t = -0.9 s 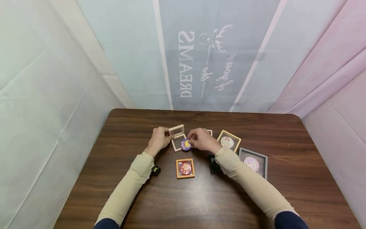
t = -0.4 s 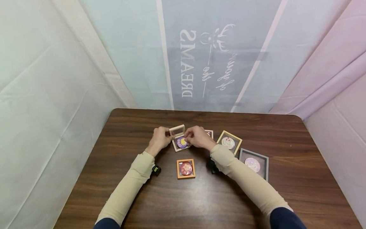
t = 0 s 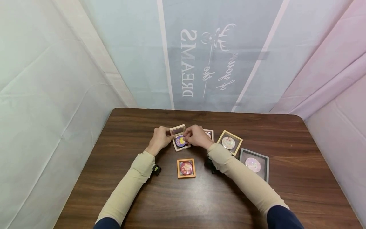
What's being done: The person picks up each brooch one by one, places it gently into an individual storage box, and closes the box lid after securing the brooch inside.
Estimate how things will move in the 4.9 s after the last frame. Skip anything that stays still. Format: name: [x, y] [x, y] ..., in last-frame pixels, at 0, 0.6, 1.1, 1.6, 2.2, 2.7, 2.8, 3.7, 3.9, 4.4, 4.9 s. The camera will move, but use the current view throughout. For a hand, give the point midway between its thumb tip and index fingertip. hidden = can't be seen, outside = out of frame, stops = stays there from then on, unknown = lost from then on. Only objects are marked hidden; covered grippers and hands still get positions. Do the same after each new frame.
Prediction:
left hand: [176, 137] [176, 137] [176, 137] [176, 131] [179, 138] [180, 144] [181, 145] [181, 150] stops
right hand: [186, 139] [186, 140] [186, 143] [188, 144] [190, 145] stops

